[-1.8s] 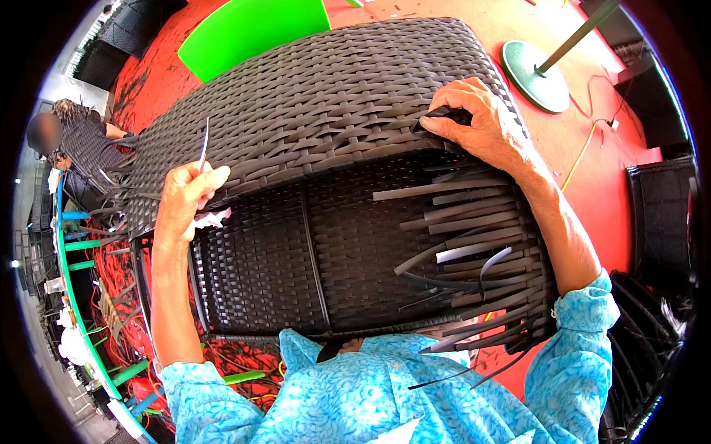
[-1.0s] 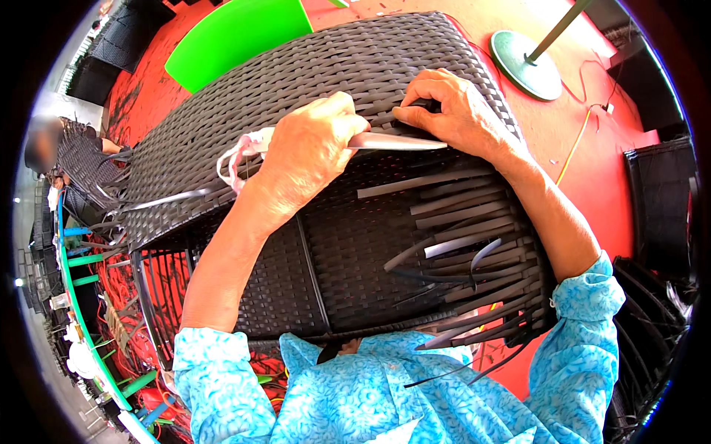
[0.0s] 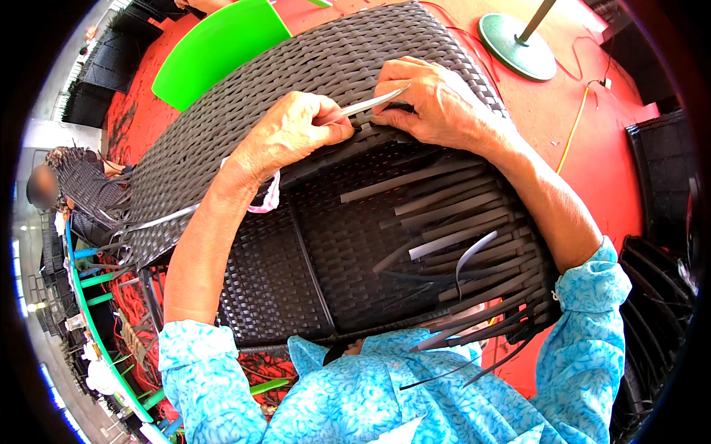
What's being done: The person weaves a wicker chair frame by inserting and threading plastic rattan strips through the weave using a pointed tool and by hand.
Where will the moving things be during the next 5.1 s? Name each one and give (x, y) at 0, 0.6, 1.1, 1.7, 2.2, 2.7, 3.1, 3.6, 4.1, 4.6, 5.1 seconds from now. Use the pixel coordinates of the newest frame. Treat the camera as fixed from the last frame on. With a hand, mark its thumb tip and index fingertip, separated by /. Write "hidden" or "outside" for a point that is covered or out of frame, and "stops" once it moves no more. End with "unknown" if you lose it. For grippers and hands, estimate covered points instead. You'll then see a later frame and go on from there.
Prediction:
pointed metal blade with pink cloth-wrapped handle: (328, 118) (297, 107) (296, 113) (240, 173) (235, 185) (198, 171) (191, 193) (201, 196) (267, 240) (431, 63) (431, 72)
long dark plastic rattan strip: (172, 215) (331, 127) (332, 131) (146, 234) (143, 229) (243, 176) (241, 181) (240, 188) (171, 223) stops
left hand: (348, 131)/(336, 134) (330, 108)/(313, 123) (320, 121)/(297, 134) (260, 173)/(254, 159) (248, 184)/(237, 181) (218, 171)/(209, 193) (210, 181)/(204, 203) (216, 186)/(211, 205) (239, 256)/(314, 159) (354, 189)/(328, 147) (373, 178)/(356, 137)
right hand: (383, 113)/(380, 102) (382, 109)/(389, 100) (393, 105)/(386, 95) (329, 129)/(329, 113) (333, 120)/(342, 115) (341, 131)/(338, 119) (358, 159)/(340, 134) (371, 160)/(344, 136) (300, 250)/(301, 244) (421, 70)/(432, 84) (422, 79)/(435, 94)

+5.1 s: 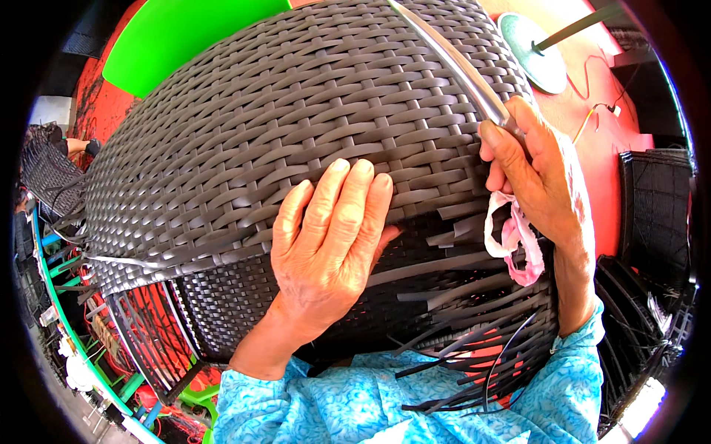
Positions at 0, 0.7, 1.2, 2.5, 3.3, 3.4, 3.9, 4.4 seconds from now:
pointed metal blade with pink cloth-wrapped handle: (498, 113) (495, 115) (496, 107) (497, 91) (257, 324) (261, 315) (168, 304) (183, 248)
long dark plastic rattan strip: (133, 262) (133, 262) (133, 262) (236, 251) (261, 280) (257, 284) (309, 282) (333, 255)
left hand: (389, 227)/(378, 178) (353, 235)/(317, 180) (263, 249)/(207, 216) (220, 303)/(201, 284) (237, 354)/(251, 319) (234, 338)/(252, 318) (148, 333)/(144, 293) (156, 298)/(150, 267)
right hand: (487, 122)/(492, 141) (484, 129)/(474, 112) (487, 119)/(475, 103) (500, 97)/(479, 84) (284, 367)/(234, 335) (286, 367)/(239, 337) (387, 322)/(386, 316) (395, 299)/(395, 291)

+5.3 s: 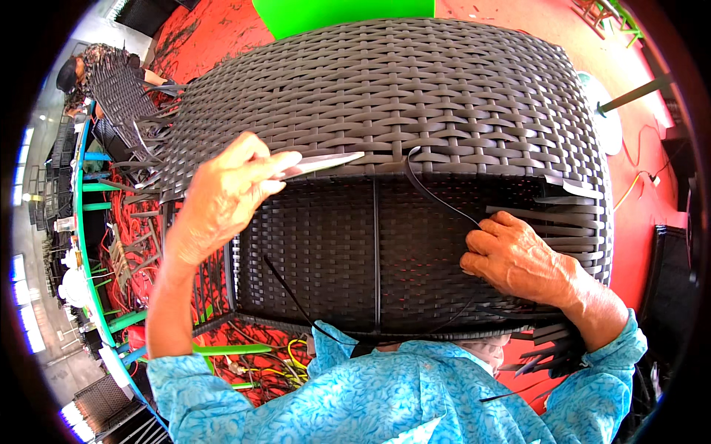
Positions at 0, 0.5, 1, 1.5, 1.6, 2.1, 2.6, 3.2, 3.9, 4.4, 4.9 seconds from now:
pointed metal blade with pink cloth-wrapped handle: (283, 171) (283, 156) (307, 150) (274, 159) stops
long dark plastic rattan strip: (448, 206) (450, 205) (453, 202) (422, 227) (308, 335) (169, 340) (222, 295) (458, 302) (483, 242) (462, 250) (455, 249)
left hand: (276, 185)/(296, 155) (290, 165)/(304, 142) (347, 169)/(341, 135) (296, 327)/(287, 312) (245, 344)/(230, 340) (216, 353)/(203, 303) (131, 330)/(134, 307) (439, 247)/(445, 242) (456, 238)/(456, 212) (359, 204)/(349, 188) (253, 152)/(253, 149)
right hand: (479, 268)/(481, 265) (478, 262)/(479, 260) (472, 268)/(475, 260) (427, 299)/(422, 289) (384, 321)/(395, 304) (193, 359)/(203, 344) (309, 278)/(318, 257) (402, 240)/(389, 213) (427, 138)/(454, 148) (411, 147)/(441, 157) (400, 145)/(427, 144)

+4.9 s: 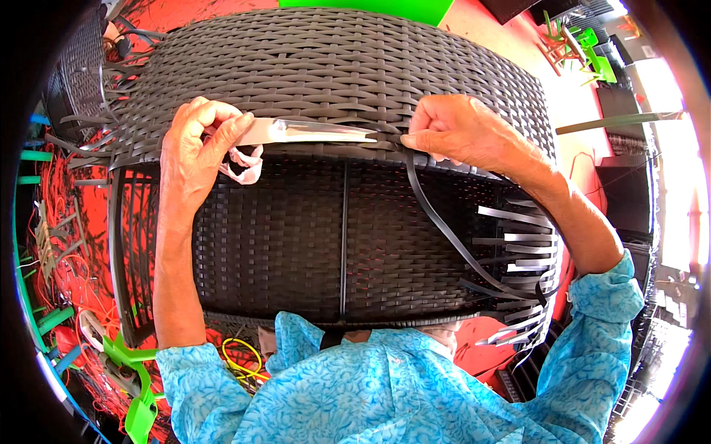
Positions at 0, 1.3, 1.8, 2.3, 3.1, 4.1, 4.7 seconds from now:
pointed metal blade with pink cloth-wrapped handle: (278, 131) (278, 131) (278, 131) (302, 132) (232, 137) (280, 130) (273, 137)
long dark plastic rattan strip: (450, 235) (436, 233) (436, 229) (421, 218) (419, 209) (421, 208) (416, 217)
left hand: (240, 117)/(237, 114) (360, 128)/(337, 128) (310, 83)/(278, 94) (303, 141)/(312, 111) (208, 151)/(237, 122) (287, 118)/(260, 114) (286, 119)/(257, 119)
right hand: (406, 138)/(427, 141) (424, 142)/(433, 150) (362, 116)/(345, 96) (424, 121)/(413, 125) (423, 123)/(407, 128) (419, 117)/(408, 124) (381, 122)/(408, 134)

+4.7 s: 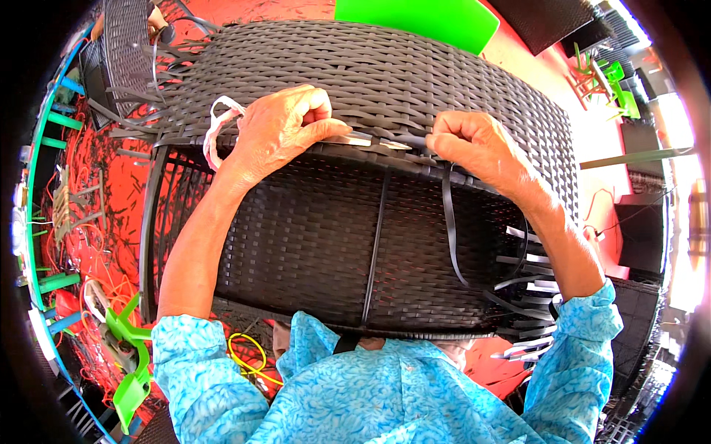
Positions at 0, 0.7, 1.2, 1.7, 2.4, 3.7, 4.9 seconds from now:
pointed metal blade with pink cloth-wrapped handle: (328, 137) (320, 136) (325, 154) (332, 123) (196, 97) (230, 121) (251, 128)
long dark plastic rattan strip: (451, 228) (453, 235) (438, 224) (441, 228) (291, 122) (417, 106) (412, 106)
left hand: (340, 123)/(312, 119) (334, 120)/(303, 117) (318, 131)/(315, 138) (344, 133)/(330, 123) (232, 98)/(229, 102) (242, 105)/(216, 109) (261, 118)/(254, 116)
right hand: (429, 137)/(451, 152) (404, 144)/(423, 144) (387, 144)/(410, 133) (401, 151)/(403, 132) (443, 106)/(432, 96) (422, 115)/(406, 128) (420, 111)/(400, 122)

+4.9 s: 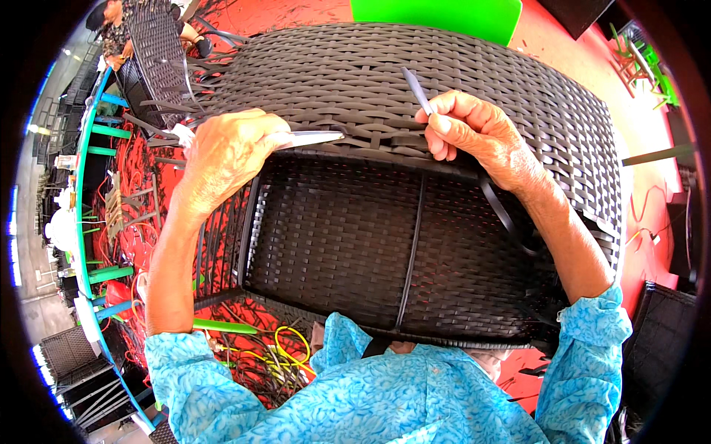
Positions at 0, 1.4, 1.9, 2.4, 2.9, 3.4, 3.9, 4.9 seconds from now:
pointed metal blade with pink cloth-wrapped handle: (278, 140) (308, 141) (306, 134) (302, 136) (305, 136) (302, 137) (299, 138) (296, 145)
long dark plastic rattan strip: (428, 108) (420, 110) (412, 110) (386, 140) (379, 140) (379, 142) (368, 140) (379, 138)
left hand: (284, 131)/(279, 128) (315, 130)/(286, 130) (320, 102)/(284, 118) (320, 101)/(283, 119) (320, 101)/(288, 121) (315, 101)/(279, 122) (310, 104)/(271, 128) (306, 131)/(273, 141)
right hand: (435, 113)/(420, 125) (429, 119)/(425, 126) (422, 120)/(420, 126) (403, 135)/(414, 137) (396, 139)/(408, 139) (393, 137)/(408, 140) (382, 137)/(393, 138) (395, 138)/(406, 139)

